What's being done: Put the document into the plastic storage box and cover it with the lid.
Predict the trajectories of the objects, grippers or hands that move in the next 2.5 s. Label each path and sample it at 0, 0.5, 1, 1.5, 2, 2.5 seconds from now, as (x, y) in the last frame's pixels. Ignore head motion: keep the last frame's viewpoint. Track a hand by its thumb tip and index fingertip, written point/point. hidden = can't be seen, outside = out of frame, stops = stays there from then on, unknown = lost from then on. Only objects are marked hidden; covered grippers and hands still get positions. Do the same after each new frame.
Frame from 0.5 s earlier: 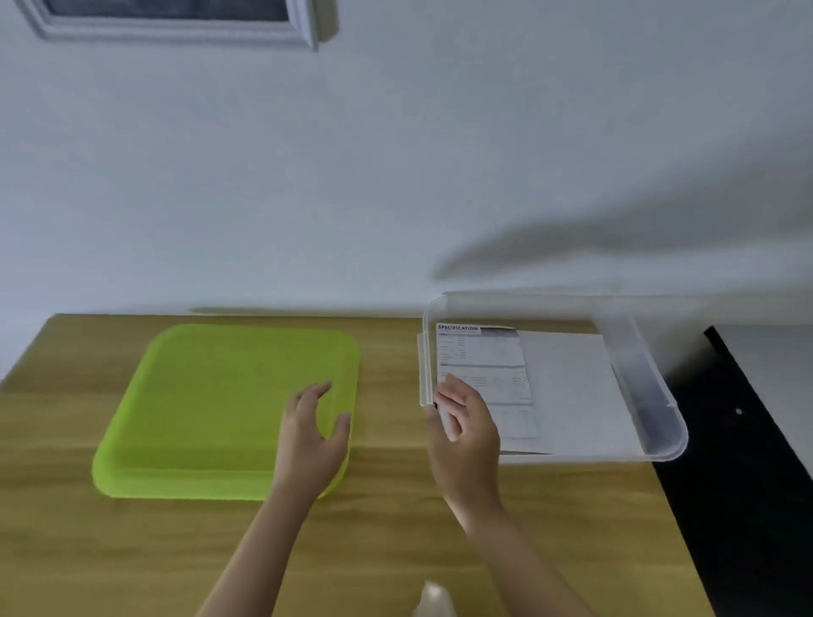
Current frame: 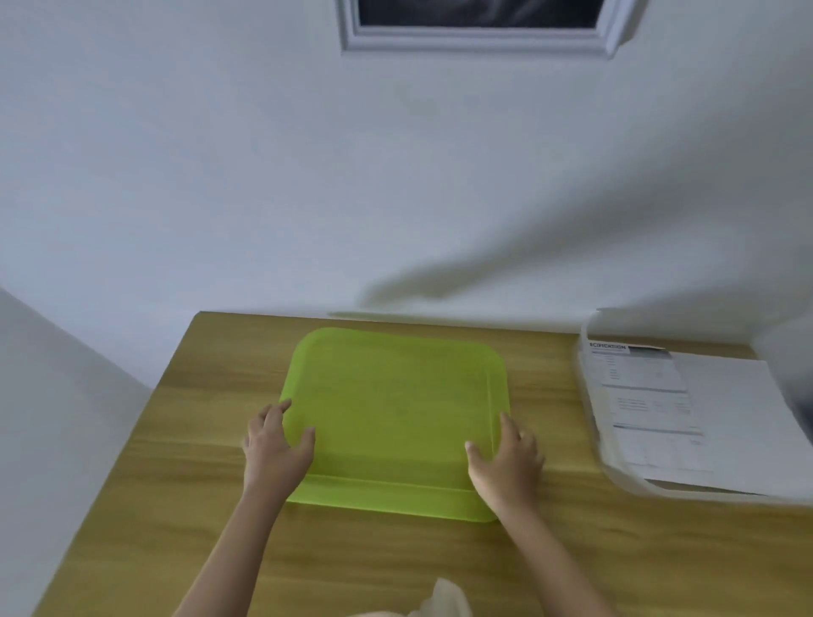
green plastic lid: (394, 417) (388, 405) (562, 389) (803, 415) (777, 412) (765, 409)
left hand: (312, 433)/(288, 404) (302, 420)/(291, 384) (436, 393)/(421, 349) (645, 406)/(608, 363) (641, 402)/(605, 360) (634, 407)/(599, 366)
right hand: (470, 440)/(505, 413) (467, 416)/(507, 390) (653, 402)/(706, 373) outside outside outside

